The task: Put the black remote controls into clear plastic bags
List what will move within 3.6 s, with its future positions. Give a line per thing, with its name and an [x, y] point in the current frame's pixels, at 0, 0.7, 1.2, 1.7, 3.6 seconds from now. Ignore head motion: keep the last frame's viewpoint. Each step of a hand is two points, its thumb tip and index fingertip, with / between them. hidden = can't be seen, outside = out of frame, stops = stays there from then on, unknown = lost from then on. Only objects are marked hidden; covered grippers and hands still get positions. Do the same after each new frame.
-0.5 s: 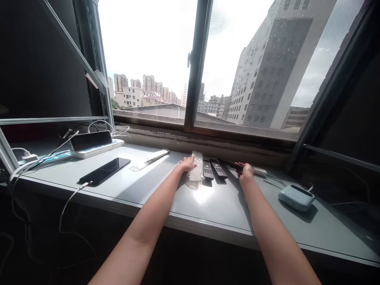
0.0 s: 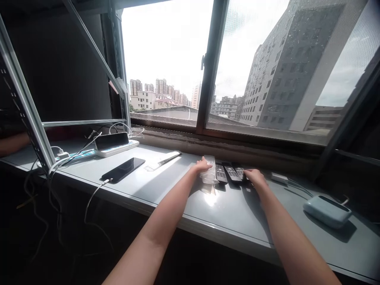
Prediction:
black remote control: [169, 158] [169, 158] [169, 158] [173, 157] [199, 157]
clear plastic bag: [164, 161] [164, 161] [164, 161] [163, 159] [198, 156]
left hand: [212, 166]/[203, 158] [217, 172]/[215, 166] [212, 166]/[213, 162] [169, 157]/[169, 155] unknown
right hand: [244, 171]/[244, 171] [234, 169]/[237, 168] [231, 169]/[235, 168] [233, 167]/[237, 168] [216, 161]/[213, 160]

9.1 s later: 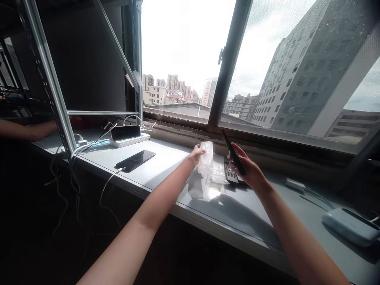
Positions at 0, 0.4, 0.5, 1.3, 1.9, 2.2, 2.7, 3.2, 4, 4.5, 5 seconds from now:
black remote control: [233, 153] [253, 163] [253, 164] [257, 170] [260, 174] stops
clear plastic bag: [205, 159] [208, 162] [209, 163] [215, 169] [216, 169] [217, 169] [215, 169] [218, 168] stops
right hand: [236, 156]/[229, 145] [255, 160]/[253, 157] [256, 162]/[254, 159] [259, 169]/[258, 166] [259, 174]/[259, 171] [259, 174]/[260, 170] [258, 174]/[261, 172] [258, 172]/[261, 174] [257, 172]/[260, 173] [257, 172]/[260, 173] [268, 171]/[268, 174]

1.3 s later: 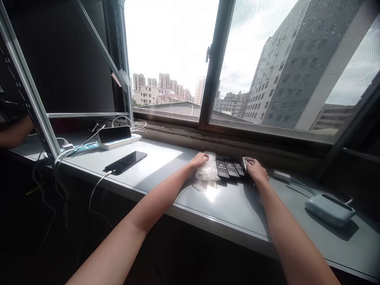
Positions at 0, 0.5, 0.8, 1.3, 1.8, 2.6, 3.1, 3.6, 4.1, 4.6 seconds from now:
right hand: [249, 164]/[248, 161] [249, 168]/[249, 165] [249, 168]/[250, 165] [248, 168]/[251, 166] [248, 167]/[251, 168] [247, 166]/[250, 167] [247, 167]/[250, 167] [257, 165]/[257, 167] [254, 167]/[256, 169] [255, 169]/[256, 170]

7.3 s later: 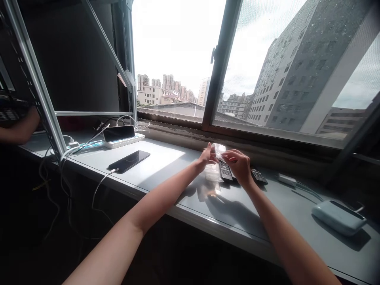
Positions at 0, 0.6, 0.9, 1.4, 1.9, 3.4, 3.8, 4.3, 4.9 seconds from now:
clear plastic bag: [218, 152] [227, 153] [228, 153] [225, 156] [222, 160] [208, 148] [206, 150] [201, 152] [202, 152]
left hand: [212, 141]/[219, 149] [221, 145]/[226, 155] [226, 155]/[226, 157] [228, 158]/[224, 161] [218, 158]/[220, 157] [211, 136]/[224, 143] [200, 135]/[217, 145] [184, 132]/[200, 135] [185, 133]/[201, 135]
right hand: [223, 155]/[221, 158] [216, 162]/[213, 165] [217, 158]/[218, 158] [225, 156]/[226, 156] [224, 162]/[224, 157] [220, 158]/[220, 162] [223, 162]/[220, 165] [220, 166]/[217, 169] [221, 166]/[217, 169]

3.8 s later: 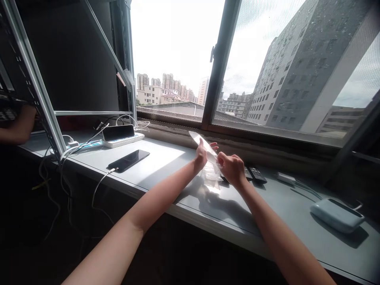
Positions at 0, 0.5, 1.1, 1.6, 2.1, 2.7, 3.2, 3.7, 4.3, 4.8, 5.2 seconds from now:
black remote control: [257, 175] [257, 175] [257, 175] [257, 175] [257, 175] [257, 175] [257, 175] [254, 172] [255, 172] [261, 153] [257, 152]
clear plastic bag: [205, 149] [200, 151] [201, 151] [206, 149] [206, 150] [210, 148] [204, 147] [189, 144] [188, 141] [187, 142] [185, 143]
left hand: [199, 134]/[216, 144] [183, 131]/[199, 134] [185, 132]/[200, 134] [191, 136]/[212, 139] [193, 138]/[214, 144] [206, 138]/[213, 139] [200, 135]/[201, 134] [188, 135]/[192, 137] [182, 131]/[193, 134] [181, 131]/[189, 134] [178, 132]/[190, 135]
right hand: [222, 161]/[219, 164] [219, 164]/[216, 168] [220, 165]/[216, 167] [221, 162]/[218, 164] [220, 163]/[217, 166] [221, 163]/[218, 164] [212, 167]/[213, 158] [249, 169]/[253, 168] [252, 172]/[255, 170] [265, 156]/[257, 152] [263, 152]/[254, 148]

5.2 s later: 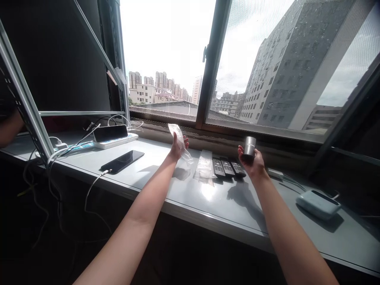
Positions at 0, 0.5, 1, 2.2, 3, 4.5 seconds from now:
black remote control: [249, 150] [234, 147] [232, 147] [235, 141] [230, 144] [224, 148]
left hand: [173, 132]/[184, 135] [172, 131]/[185, 136] [174, 131]/[185, 136] [176, 131]/[185, 137] [177, 131]/[185, 137] [166, 133]/[177, 135]
right hand: [254, 150]/[245, 146] [239, 147]/[233, 147] [229, 151]/[236, 143] [230, 149]/[236, 139] [230, 146]/[229, 147] [220, 148]/[218, 148]

